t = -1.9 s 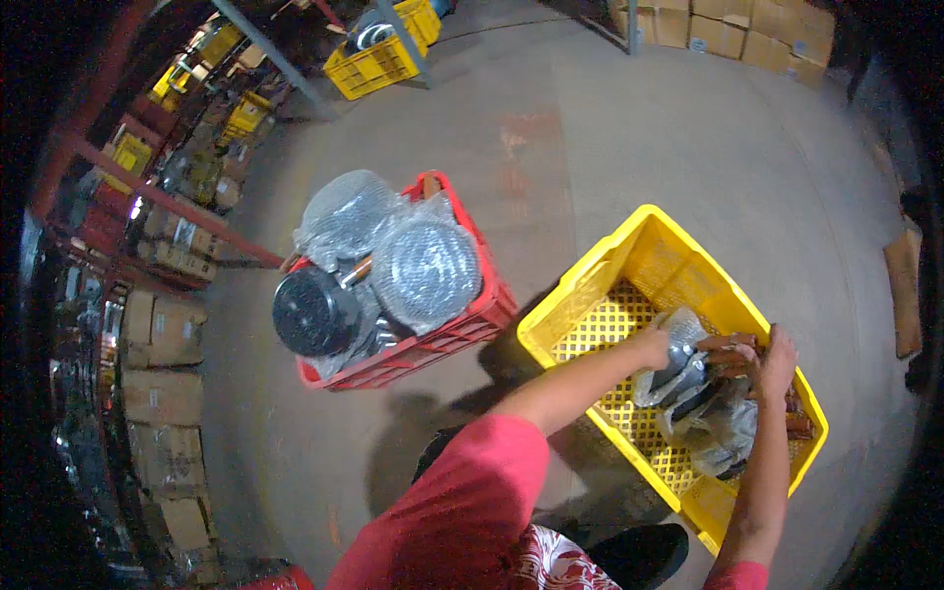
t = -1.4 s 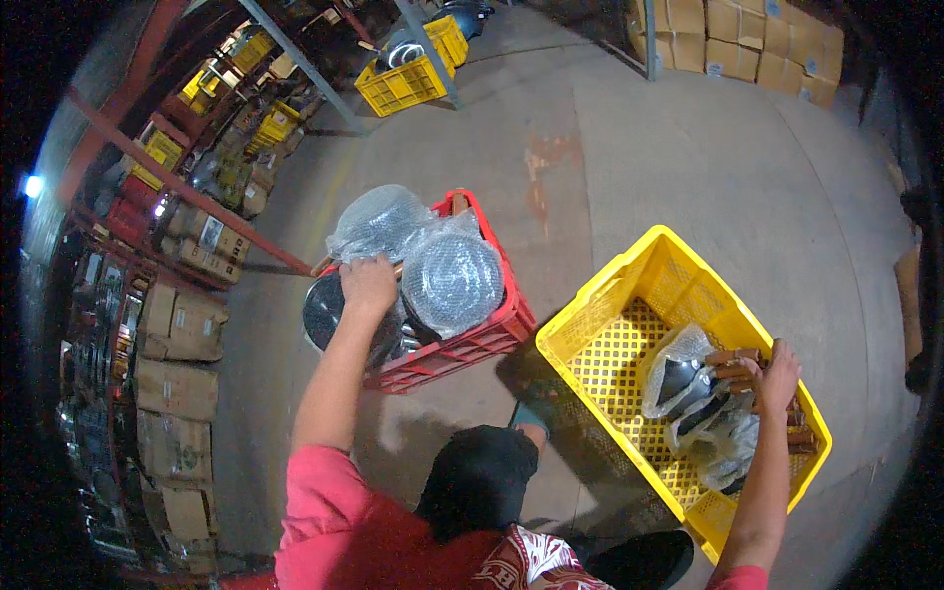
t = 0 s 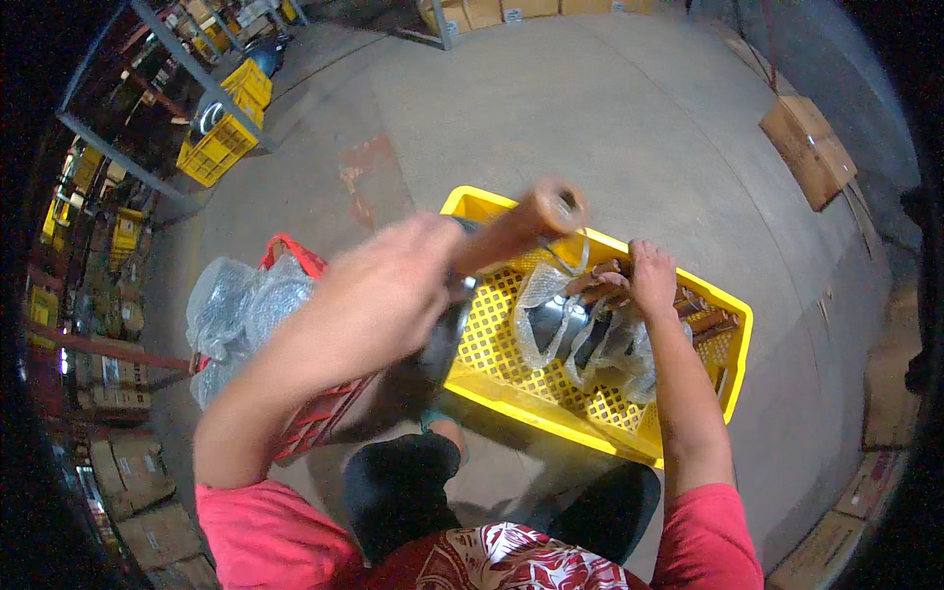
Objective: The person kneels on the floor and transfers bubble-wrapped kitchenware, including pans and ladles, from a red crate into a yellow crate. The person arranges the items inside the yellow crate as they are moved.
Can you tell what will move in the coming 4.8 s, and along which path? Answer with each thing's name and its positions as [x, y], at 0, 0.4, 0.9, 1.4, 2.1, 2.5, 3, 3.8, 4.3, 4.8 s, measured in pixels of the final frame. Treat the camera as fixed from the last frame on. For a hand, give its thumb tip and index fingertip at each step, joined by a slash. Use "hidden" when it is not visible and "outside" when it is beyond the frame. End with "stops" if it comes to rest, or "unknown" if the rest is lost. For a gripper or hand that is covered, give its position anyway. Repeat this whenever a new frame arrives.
black saucepan with wooden handle: [443, 307] [479, 307] [518, 303] [525, 309] [525, 299] [525, 299] [525, 299] [525, 299] hidden hidden
bubble-wrapped saucepan: [279, 310] [279, 310] [279, 310] [279, 310] [310, 323] [276, 335] [438, 314] [502, 287] [498, 283] [494, 286]
left hand: [436, 288]/[443, 252] [497, 288]/[496, 270] [545, 288]/[539, 268] [545, 285]/[547, 267] [291, 276]/[277, 247] [251, 276]/[237, 263] [434, 291]/[433, 194] [518, 289]/[528, 264] [540, 271]/[537, 258] [519, 290]/[528, 266]
right hand: [607, 275]/[633, 252] [603, 276]/[632, 254] [599, 277]/[632, 248] [576, 264]/[608, 234] [575, 265]/[606, 235] [573, 264]/[603, 237] [569, 264]/[600, 236] [570, 268]/[600, 235] [548, 262]/[590, 222] [564, 247]/[596, 227]

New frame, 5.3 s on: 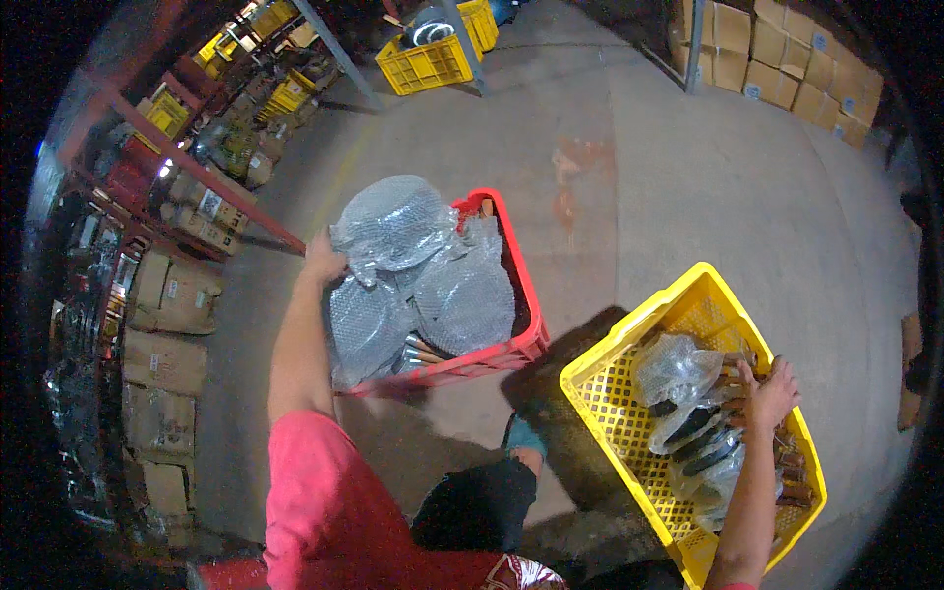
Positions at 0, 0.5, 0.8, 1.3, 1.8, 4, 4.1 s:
bubble-wrapped saucepan: [394, 224] [383, 222] [384, 202] [493, 203] [663, 419] [758, 534] [758, 534]
left hand: [336, 253]/[328, 225] [328, 254]/[323, 228] [325, 244]/[318, 216] [370, 222]/[370, 187] [593, 374]/[612, 350] [722, 551]/[775, 486] [723, 551]/[780, 485]
right hand: [745, 367]/[778, 362] [742, 365]/[772, 365] [739, 364]/[772, 359] [740, 362]/[766, 364] [737, 366]/[765, 358] [759, 577]/[803, 526] [759, 575]/[804, 524]

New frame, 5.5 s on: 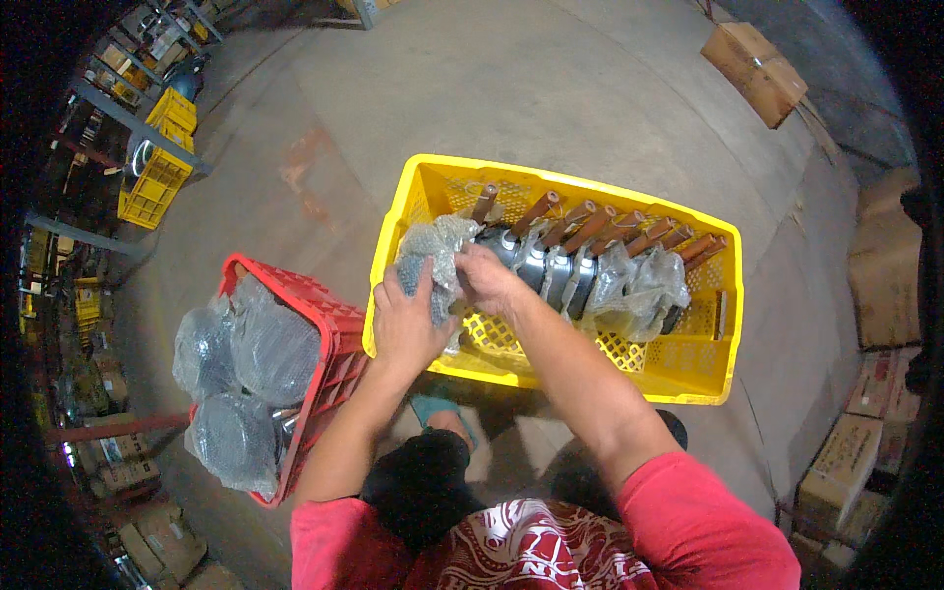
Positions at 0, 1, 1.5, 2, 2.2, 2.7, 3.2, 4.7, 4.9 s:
bubble-wrapped saucepan: [434, 270] [680, 323] [681, 335] [672, 335] [672, 334] [671, 334] [685, 338] stops
bubble-wrapped saucepan: [204, 351] [204, 351] [204, 351] [204, 351] [204, 351] [204, 351] [214, 339] [223, 344] [223, 343]
left hand: [451, 323]/[426, 262] [627, 325]/[679, 281] [662, 302]/[673, 266] [658, 311]/[664, 281] [651, 324]/[649, 297] [471, 364]/[451, 326] [189, 362]/[183, 372] [191, 347]/[205, 354] [194, 350]/[208, 359]
right hand: [440, 254]/[432, 252] [684, 364]/[685, 251] [697, 331]/[715, 296] [682, 332]/[694, 303] [683, 329]/[696, 304] [688, 311]/[707, 293] [721, 320]/[737, 298] [737, 333]/[747, 316] [736, 334]/[746, 317]

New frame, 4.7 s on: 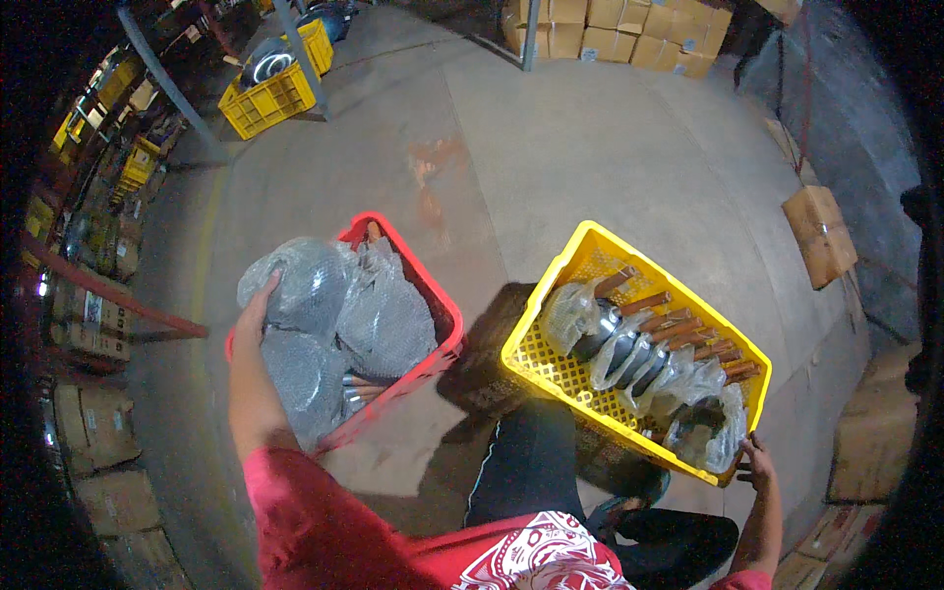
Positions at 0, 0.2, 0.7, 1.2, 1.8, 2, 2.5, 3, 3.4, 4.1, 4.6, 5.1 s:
bubble-wrapped saucepan: [302, 285] [306, 284] [292, 274] [231, 232] [667, 360] [713, 371] [732, 380] [696, 411] [690, 409] stops
bubble-wrapped saucepan: [304, 381] [304, 381] [304, 381] [304, 381] [304, 381] [304, 381] [304, 381] [304, 381] [304, 381] [304, 381] [286, 378] [278, 377]
left hand: [276, 270]/[275, 285] [283, 276]/[279, 291] [264, 268]/[238, 267] [176, 255]/[187, 252] [641, 306]/[645, 322] [658, 341]/[647, 350] [737, 441]/[725, 402] [695, 427]/[697, 423] [690, 445]/[694, 439] [477, 331]/[465, 316] [263, 382]/[266, 379] [232, 383]/[239, 377]
right hand: [744, 442]/[753, 433] [744, 442]/[752, 433] [745, 442]/[752, 432] [747, 440]/[751, 434] [750, 370]/[771, 295] [795, 365]/[801, 307] [754, 379]/[763, 354] [732, 394]/[744, 387] [713, 411]/[730, 400] stops

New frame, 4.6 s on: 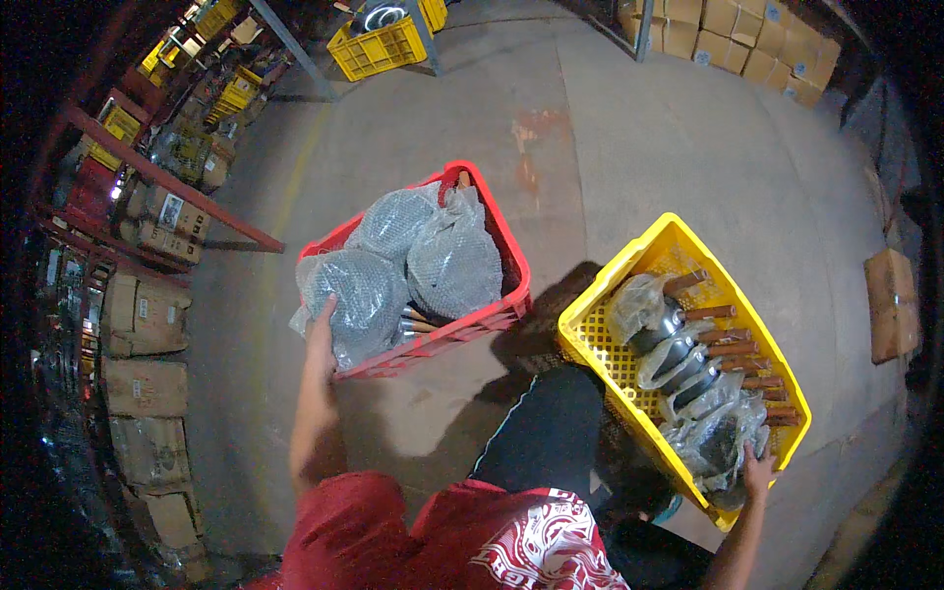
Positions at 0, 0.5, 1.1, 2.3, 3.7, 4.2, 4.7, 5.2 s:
bubble-wrapped saucepan: [354, 299] [346, 296] [400, 206] [723, 453] [715, 433] [715, 437] [723, 434] [740, 454]
black saucepan with wooden handle: hidden hidden [390, 330] [390, 330] [357, 303] [293, 291] [598, 275] [712, 419]
left hand: [330, 297]/[334, 297] [300, 290]/[308, 288] [274, 199]/[316, 182] [721, 453]/[722, 446] [336, 289]/[326, 283] [253, 290]/[264, 283] [473, 214]/[501, 211] [708, 416]/[699, 409]
right hand: [746, 444]/[767, 443] [745, 444]/[765, 444] [737, 444]/[758, 443] [774, 443]/[779, 456] [734, 431]/[752, 416] [734, 433]/[752, 417] [728, 430]/[747, 416] [729, 427]/[743, 414]

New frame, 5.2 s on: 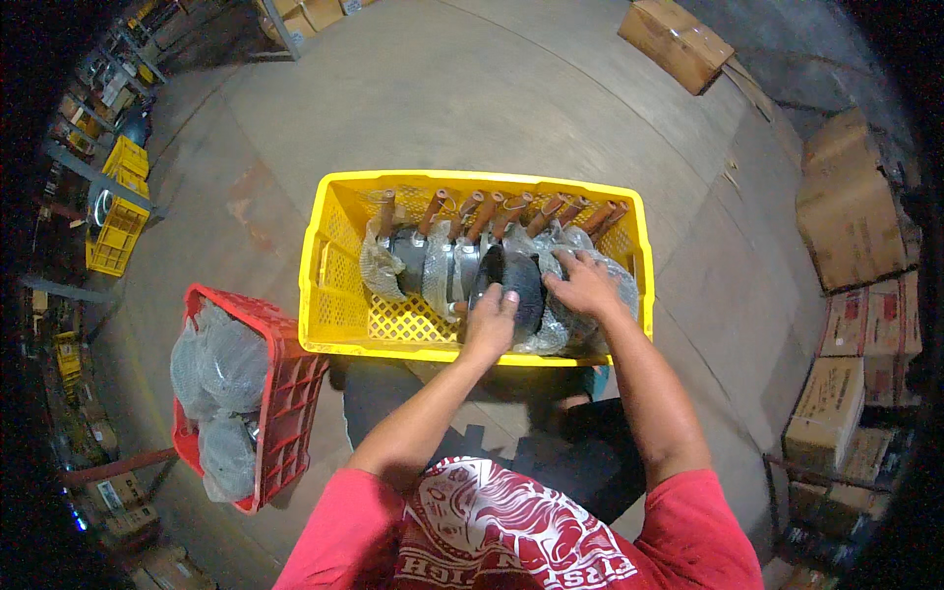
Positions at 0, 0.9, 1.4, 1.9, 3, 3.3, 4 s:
left hand: [511, 292]/[504, 292] [560, 301]/[547, 282] [550, 299]/[540, 288] [524, 288]/[524, 281] [221, 378]/[213, 393] [220, 381]/[230, 375] [173, 393]/[182, 362]
right hand: [546, 280]/[560, 254] [542, 256]/[546, 238] [535, 262]/[535, 247] [537, 266]/[545, 248] unknown

